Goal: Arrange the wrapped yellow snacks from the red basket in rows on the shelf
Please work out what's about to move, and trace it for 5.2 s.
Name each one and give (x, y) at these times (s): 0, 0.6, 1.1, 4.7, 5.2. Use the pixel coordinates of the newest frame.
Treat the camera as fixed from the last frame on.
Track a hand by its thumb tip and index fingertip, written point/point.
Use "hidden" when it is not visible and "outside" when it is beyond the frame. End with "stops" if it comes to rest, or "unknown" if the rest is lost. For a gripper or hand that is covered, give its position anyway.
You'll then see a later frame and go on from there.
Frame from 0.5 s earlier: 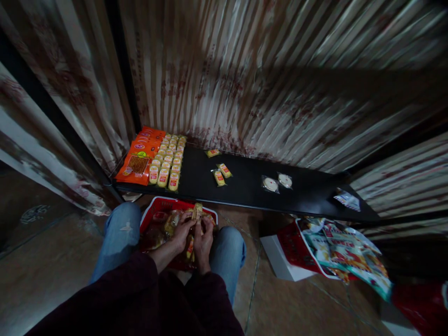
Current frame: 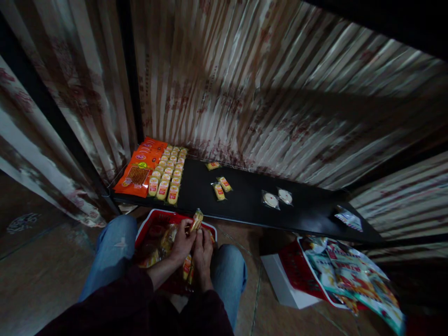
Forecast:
yellow wrapped snack with red label: (197, 221) (195, 204) (197, 191) (193, 154) (191, 157)
left hand: (196, 229)/(194, 225) (191, 222)/(194, 210) (193, 206)/(195, 195) (197, 160)/(199, 158) unknown
right hand: (200, 232)/(198, 226) (196, 212)/(198, 206) (200, 196)/(201, 192) (194, 163)/(193, 161) unknown

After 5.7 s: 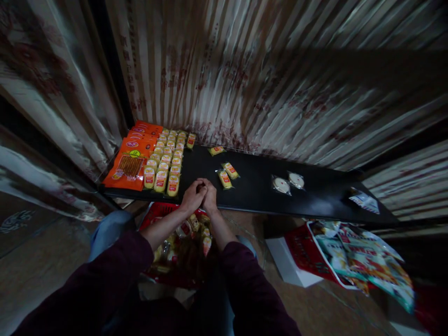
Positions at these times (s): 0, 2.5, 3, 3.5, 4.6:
left hand: (204, 188)/(205, 183) (189, 224)/(190, 224) (187, 223)/(185, 216) (189, 223)/(190, 217) (187, 223)/(188, 219)
right hand: (202, 189)/(196, 183) (198, 219)/(198, 210) unknown

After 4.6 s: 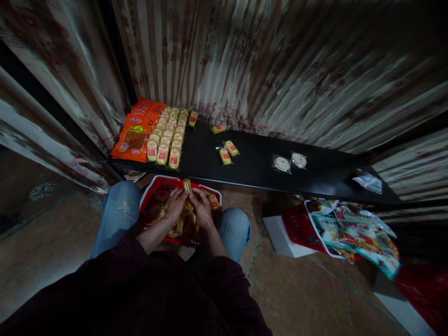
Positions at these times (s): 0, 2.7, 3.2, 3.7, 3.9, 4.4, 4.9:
yellow wrapped snack with red label: (187, 187) (187, 191) (188, 192) (194, 186) (195, 186) (200, 172) (203, 149)
left hand: (188, 192)/(188, 190) (186, 193)/(186, 193) (186, 192)/(185, 192) (189, 194)/(189, 192) (189, 192)/(190, 191) (194, 181)/(196, 175) (199, 164)/(201, 154)
right hand: (191, 196)/(192, 190) (194, 195)/(190, 194) (188, 198)/(188, 191) (195, 194)/(196, 187) (196, 193)/(197, 186) (201, 178)/(202, 172) (203, 155)/(203, 151)

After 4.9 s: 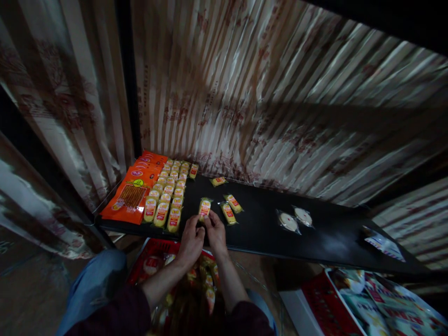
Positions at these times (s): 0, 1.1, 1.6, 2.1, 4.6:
yellow wrapped snack with red label: (204, 209) (199, 185) (196, 179) (194, 177) (191, 179)
left hand: (201, 228)/(203, 215) (202, 193)/(202, 190) (198, 185)/(203, 182) (202, 182)/(208, 179) (207, 190)/(207, 186)
right hand: (205, 216)/(205, 209) (199, 191)/(199, 186) (198, 187)/(197, 181) (197, 186)/(195, 181) (208, 180)/(204, 178)

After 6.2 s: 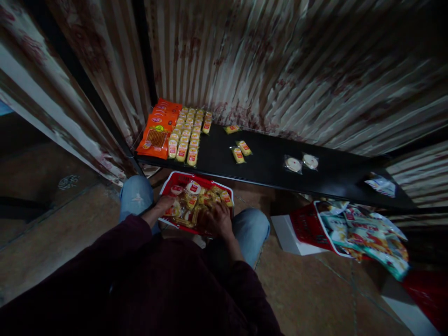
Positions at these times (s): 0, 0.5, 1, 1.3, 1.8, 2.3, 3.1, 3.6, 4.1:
round white wrapped cake with red label: (193, 188) (193, 188) (180, 185) (178, 188) stops
right hand: (208, 213)/(210, 204) (200, 216)/(199, 208) (198, 211)/(198, 205) (192, 205)/(190, 194) (197, 203)/(198, 198) (204, 204)/(202, 199) (200, 203)/(200, 199) (200, 204)/(202, 197) (202, 203)/(202, 196)

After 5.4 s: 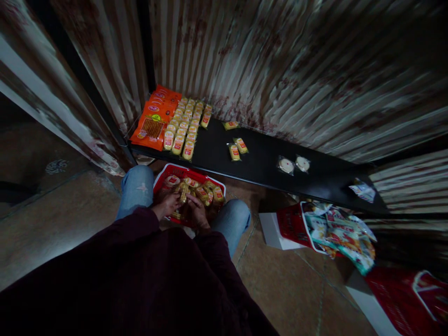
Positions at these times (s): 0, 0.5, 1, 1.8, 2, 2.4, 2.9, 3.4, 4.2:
yellow wrapped snack with red label: (183, 192) (181, 193) (185, 194) (195, 193) (198, 194) (197, 190) (199, 188) (201, 181) (210, 160)
left hand: (182, 195)/(183, 193) (179, 196)/(182, 192) (182, 194)/(182, 192) (192, 195)/(191, 195) (191, 196)/(192, 194) (190, 195)/(192, 192) (192, 191)/(194, 187) (194, 187)/(197, 179) (202, 168)/(207, 161)
right hand: (188, 201)/(187, 196) (188, 200)/(187, 195) (190, 198)/(189, 195) (190, 199)/(191, 193) (196, 198)/(201, 190) (195, 200)/(201, 189) (198, 196)/(201, 187) (199, 190)/(204, 180) (209, 169)/(213, 161)

